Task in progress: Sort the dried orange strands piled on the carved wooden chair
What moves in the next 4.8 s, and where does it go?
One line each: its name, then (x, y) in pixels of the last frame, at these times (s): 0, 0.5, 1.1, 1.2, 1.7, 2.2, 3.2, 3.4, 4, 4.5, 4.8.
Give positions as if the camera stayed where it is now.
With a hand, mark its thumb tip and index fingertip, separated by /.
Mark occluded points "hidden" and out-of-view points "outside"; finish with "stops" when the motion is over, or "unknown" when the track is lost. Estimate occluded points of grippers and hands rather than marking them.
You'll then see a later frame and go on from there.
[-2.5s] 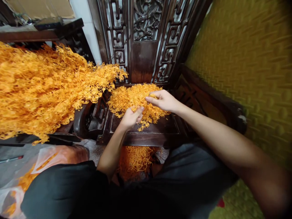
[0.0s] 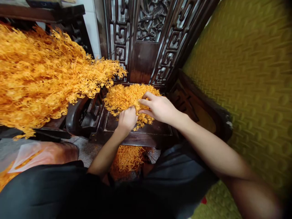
dried orange sprig with thin stems: (136, 109) (133, 114) (139, 113) (141, 114) (138, 121) (145, 117) (136, 112) (134, 109) (133, 108) (137, 109) (134, 111)
handful of dried orange florets: hidden (191, 72) (182, 82) (181, 83) (174, 91) (165, 101) (182, 86) (179, 87) (168, 92) (161, 95) (169, 91)
left hand: (135, 113)/(134, 110) (133, 112)/(132, 114) (136, 118)/(136, 116) (138, 119)/(137, 117) (138, 120)/(135, 125) (143, 119)/(141, 122) (143, 114)/(136, 117) (143, 115)/(136, 112) (142, 116)/(137, 108) (146, 113)/(137, 113) (145, 119)/(136, 110)
right hand: (140, 110)/(140, 104) (182, 73)/(183, 74) (147, 111)/(146, 104) (143, 118)/(147, 110) (173, 86)/(172, 94) (154, 105)/(157, 105) (169, 77)/(164, 83) (151, 98)/(148, 98) (146, 103)/(145, 104) (155, 88)/(160, 93) (162, 93)/(165, 95)

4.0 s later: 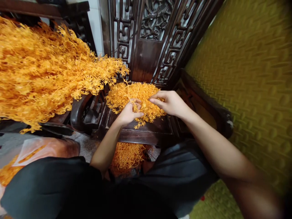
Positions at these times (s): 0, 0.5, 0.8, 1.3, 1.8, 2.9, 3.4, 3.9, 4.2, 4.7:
dried orange sprig with thin stems: (135, 105) (139, 106) (136, 108) (142, 104) (132, 105) (132, 162) hidden hidden hidden hidden
handful of dried orange florets: (171, 90) (164, 93) (172, 89) (188, 80) (209, 69) hidden hidden hidden hidden hidden
left hand: (144, 113)/(140, 106) (149, 110)/(140, 110) (147, 116)/(139, 107) (149, 112)/(142, 101) (141, 108)/(137, 105) (128, 157)/(132, 160) unknown
right hand: (148, 100)/(148, 101) (158, 86)/(163, 91) (165, 91)/(168, 93) (142, 105)/(146, 104) (188, 69)/(193, 76) unknown

